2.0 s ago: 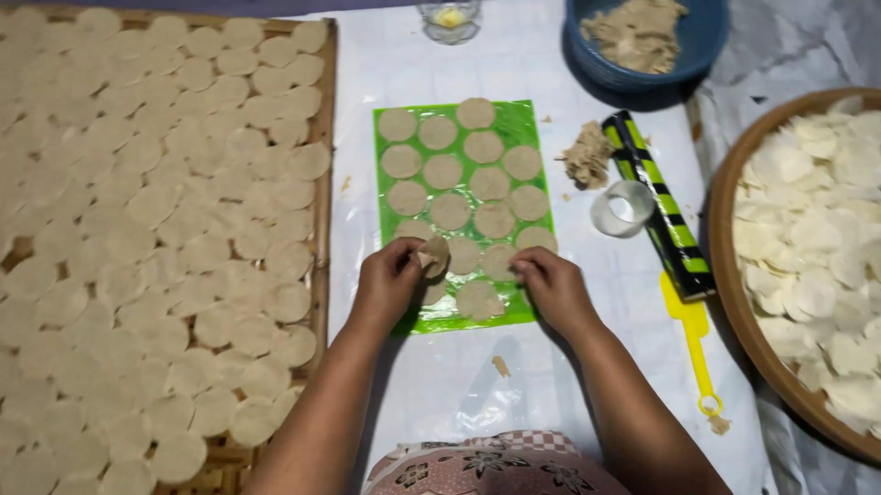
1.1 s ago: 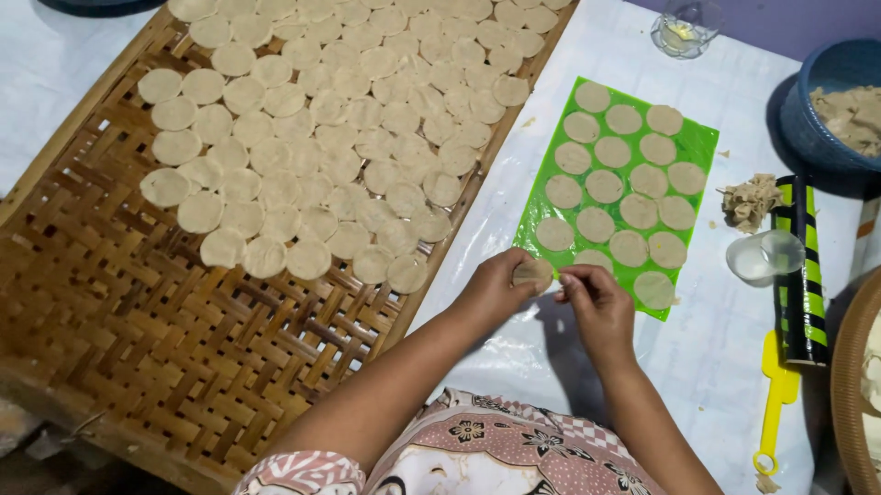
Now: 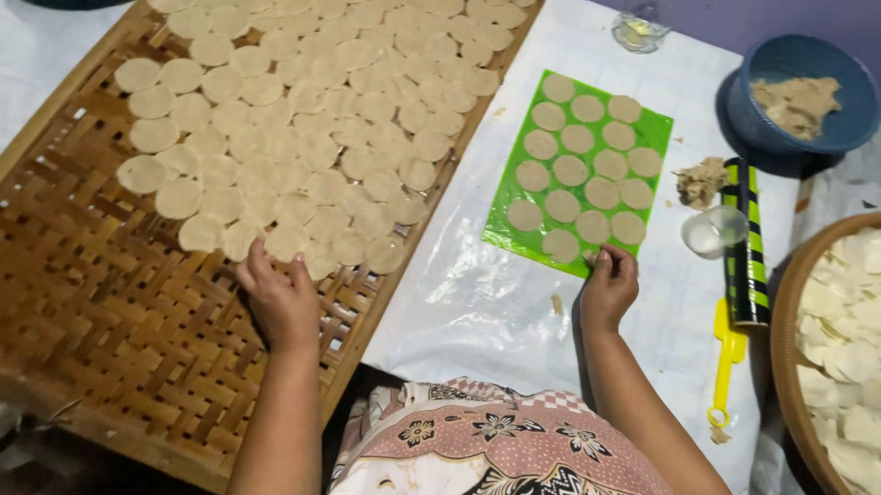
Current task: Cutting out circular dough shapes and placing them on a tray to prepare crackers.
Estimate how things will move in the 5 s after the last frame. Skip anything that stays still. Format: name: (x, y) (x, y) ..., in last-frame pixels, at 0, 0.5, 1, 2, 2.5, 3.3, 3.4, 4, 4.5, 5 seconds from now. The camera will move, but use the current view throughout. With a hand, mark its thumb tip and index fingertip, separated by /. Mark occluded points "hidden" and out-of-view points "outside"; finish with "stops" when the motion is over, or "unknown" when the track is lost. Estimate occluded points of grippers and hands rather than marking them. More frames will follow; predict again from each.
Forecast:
yellow plastic spatula: (727, 349) (727, 349) (733, 349) (744, 347) (651, 325) (612, 289) (607, 287) (487, 296) (472, 281) (485, 279)
round dough disc: (560, 245) (560, 245) (560, 245) (560, 245) (560, 245) (570, 259) (569, 260) (447, 275) (295, 290) (270, 278)
left hand: (299, 258)/(262, 240) (520, 288)/(528, 266) (565, 324)/(566, 319) (560, 312)/(571, 307) (540, 310)/(566, 289) (505, 305)/(513, 287) (498, 285)/(506, 271) (438, 281)/(434, 272) (297, 298)/(295, 290) (258, 288)/(253, 274)
right hand: (602, 257)/(600, 251) (618, 265)/(613, 258) (702, 171)/(701, 163) (717, 388)/(736, 359) (657, 366)/(651, 340) (625, 323)/(610, 299) (623, 325)/(607, 302) (524, 329)/(499, 303) (507, 315)/(489, 292) (518, 316)/(503, 293)

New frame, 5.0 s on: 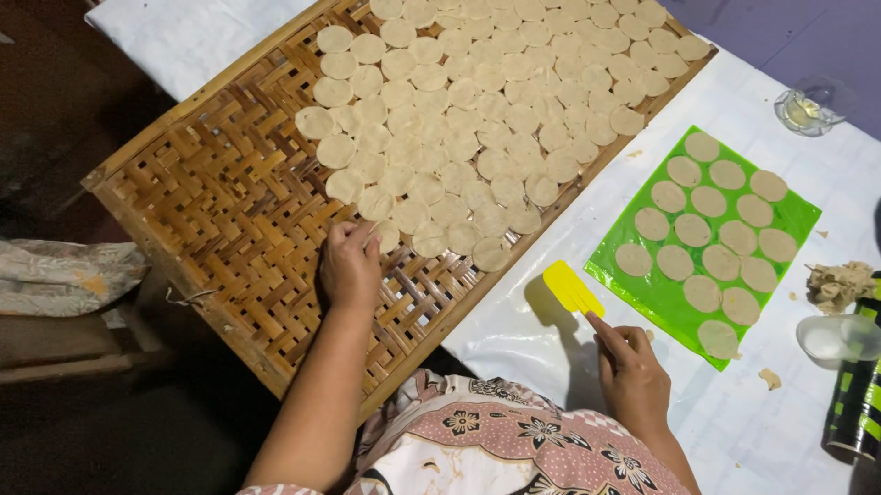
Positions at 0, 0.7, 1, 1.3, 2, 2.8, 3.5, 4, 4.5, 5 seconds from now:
yellow plastic spatula: (582, 298) (664, 317) (658, 301) (634, 296) (571, 295) (658, 284) (636, 255) (518, 268) (525, 260) (592, 266)
round dough disc: (633, 260) (633, 260) (641, 266) (608, 260) (476, 277) (451, 273) stops
round dough disc: (651, 224) (651, 224) (651, 224) (651, 224) (651, 224) (651, 224) (618, 219) (474, 243) (332, 187) (313, 181)
left hand: (372, 241)/(372, 227) (472, 258)/(464, 230) (527, 282)/(527, 257) (533, 268)/(539, 272) (467, 275)/(465, 268) (445, 262)/(433, 248) (503, 251)/(511, 244) (461, 243)/(462, 237) (316, 187)/(319, 185) (297, 183)/(284, 168)
right hand: (600, 345)/(592, 318) (670, 357)/(662, 333) (662, 345)/(655, 318) (641, 342)/(635, 311) (593, 339)/(578, 313) (664, 327)/(656, 300) (642, 305)/(637, 272) (547, 308)/(528, 283) (550, 302)/(536, 279) (604, 313)/(600, 287)

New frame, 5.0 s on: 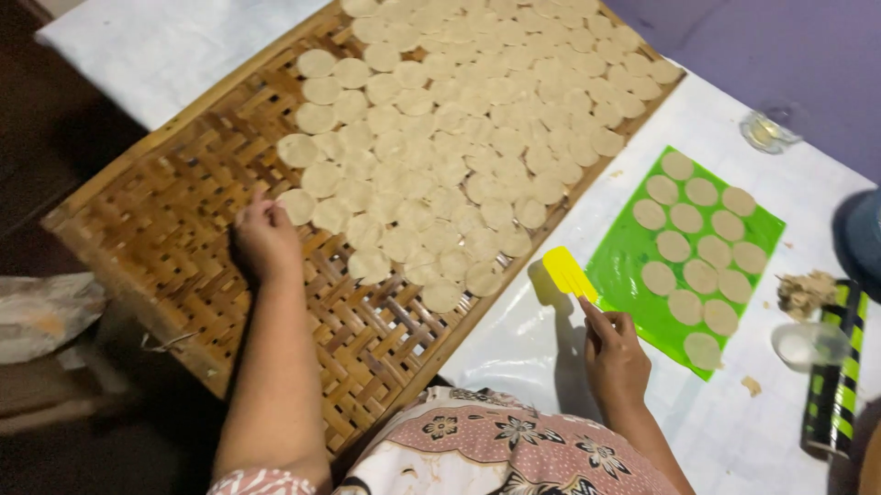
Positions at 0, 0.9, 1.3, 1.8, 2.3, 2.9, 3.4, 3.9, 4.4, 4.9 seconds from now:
yellow plastic spatula: (575, 282) (654, 246) (547, 270) (519, 246) (534, 284) (564, 251) (660, 231) (667, 217) (563, 231) (538, 226)
round dough disc: (650, 213) (649, 215) (518, 241) (444, 193) (362, 55) (341, 56) stops
round dough disc: (662, 190) (662, 190) (662, 190) (662, 190) (662, 190) (662, 190) (662, 190) (658, 188) (527, 204) (464, 165)
left hand: (278, 210)/(265, 195) (441, 244)/(436, 220) (473, 239)/(490, 252) (430, 196)/(429, 188) (349, 52)/(347, 50) (335, 46)/(311, 22) (494, 211)/(494, 184) (513, 234)/(516, 206) (511, 188)/(519, 194) (454, 166)/(457, 164)
right hand: (590, 328)/(584, 303) (649, 285)/(650, 257) (572, 316)/(554, 286) (540, 287)/(526, 262) (558, 336)/(543, 304) (579, 301)/(570, 266) (659, 268)/(651, 246) (655, 262)/(663, 230) (588, 276)/(571, 244) (562, 270)/(546, 243)

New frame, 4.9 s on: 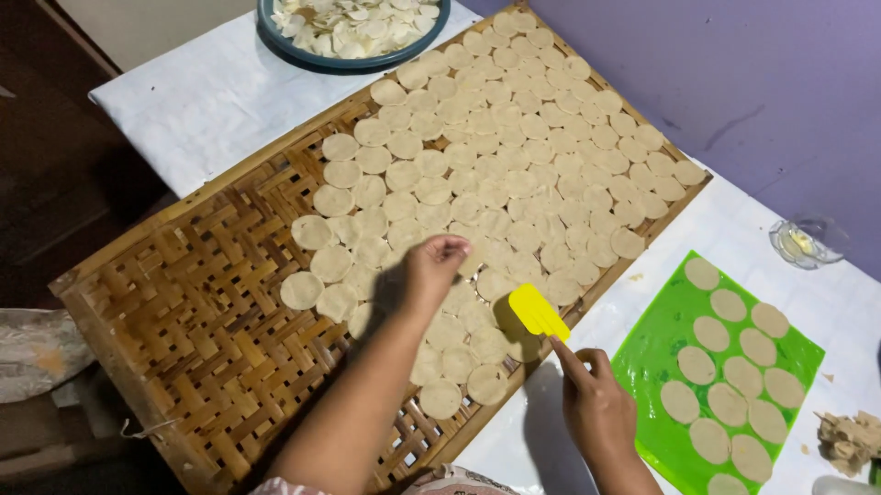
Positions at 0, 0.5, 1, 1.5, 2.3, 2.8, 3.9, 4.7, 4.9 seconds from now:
yellow plastic spatula: (546, 322) (561, 360) (561, 380) (606, 375) (676, 481) (674, 435) (551, 393) (636, 397) (681, 420)
round dough disc: (472, 253) (366, 113) (354, 112) (341, 116) stops
round dough disc: (680, 401) (680, 401) (680, 401) (680, 401) (680, 401) (652, 393) (286, 233) (277, 224) (277, 224)
left hand: (462, 255)/(465, 251) (356, 104)/(360, 102) (334, 107)/(341, 110) (430, 200)/(418, 167) (550, 461)/(563, 434) (544, 418)/(549, 398) (272, 226)/(275, 225) (360, 257)/(330, 221) (449, 315)/(436, 275)
right hand: (571, 373)/(554, 342) (581, 411)/(570, 387) (569, 420)/(573, 413) (617, 435)/(611, 393) outside outside/(675, 455) (576, 455)/(560, 418) (636, 458)/(635, 418) (680, 474)/(675, 434)

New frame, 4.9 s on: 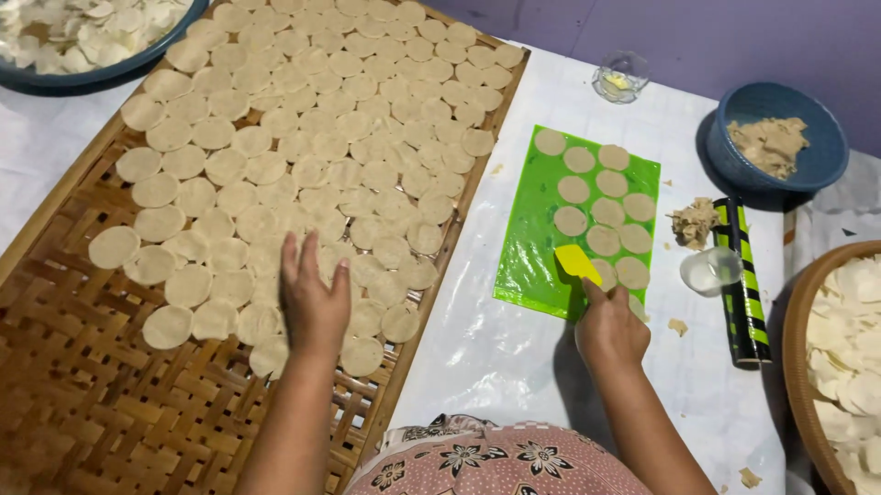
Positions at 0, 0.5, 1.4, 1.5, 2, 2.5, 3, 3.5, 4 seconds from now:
yellow plastic spatula: (584, 269) (593, 253) (438, 289) (439, 292) (451, 298) (449, 291) (580, 237) (589, 218) (499, 257)
round dough disc: (570, 220) (573, 226) (394, 271) (337, 260) (144, 222) (124, 204) (107, 214) stops
round dough disc: (574, 188) (574, 188) (574, 188) (574, 188) (574, 188) (574, 188) (574, 188) (569, 191) (455, 234)
left hand: (345, 265)/(314, 233) (432, 304)/(418, 268) (383, 271)/(381, 261) (327, 262)/(324, 255) (124, 217)/(131, 214) (98, 201)/(79, 189) (278, 253)/(248, 226) (368, 280)/(353, 251) (398, 244)/(437, 259)
right hand: (597, 312)/(584, 284) (602, 295)/(592, 267) (483, 329)/(455, 308) (481, 328)/(455, 306) (497, 336)/(468, 314) (488, 330)/(463, 308) (587, 277)/(579, 254) (594, 256)/(587, 232) (534, 304)/(512, 277)

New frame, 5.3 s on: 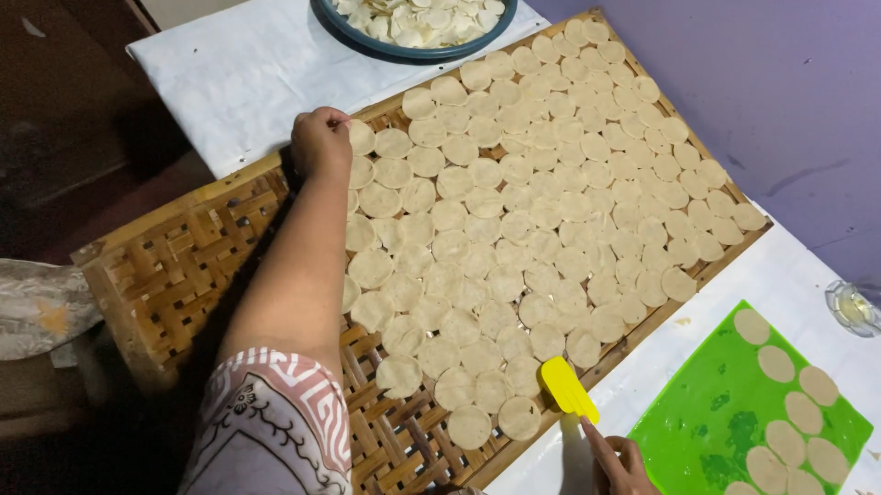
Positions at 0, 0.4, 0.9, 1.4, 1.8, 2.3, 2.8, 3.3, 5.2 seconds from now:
yellow plastic spatula: (574, 397) (603, 392) (691, 474) outside outside outside outside outside hidden
round dough disc: (358, 136) (362, 129) (426, 169) (426, 169) (426, 169) (426, 169) (426, 169) (426, 169) hidden
round dough disc: outside outside outside outside outside outside outside outside (388, 103)
left hand: (341, 129)/(347, 130) (353, 130)/(331, 106) (557, 346)/(567, 309) (602, 462)/(621, 449) (604, 460)/(621, 450) (599, 459)/(618, 451) (598, 457)/(613, 445) (665, 478)/(627, 475) (381, 97)/(384, 100)
right hand: (596, 468)/(582, 429) (617, 464)/(609, 419) outside outside outside outside outside outside unknown

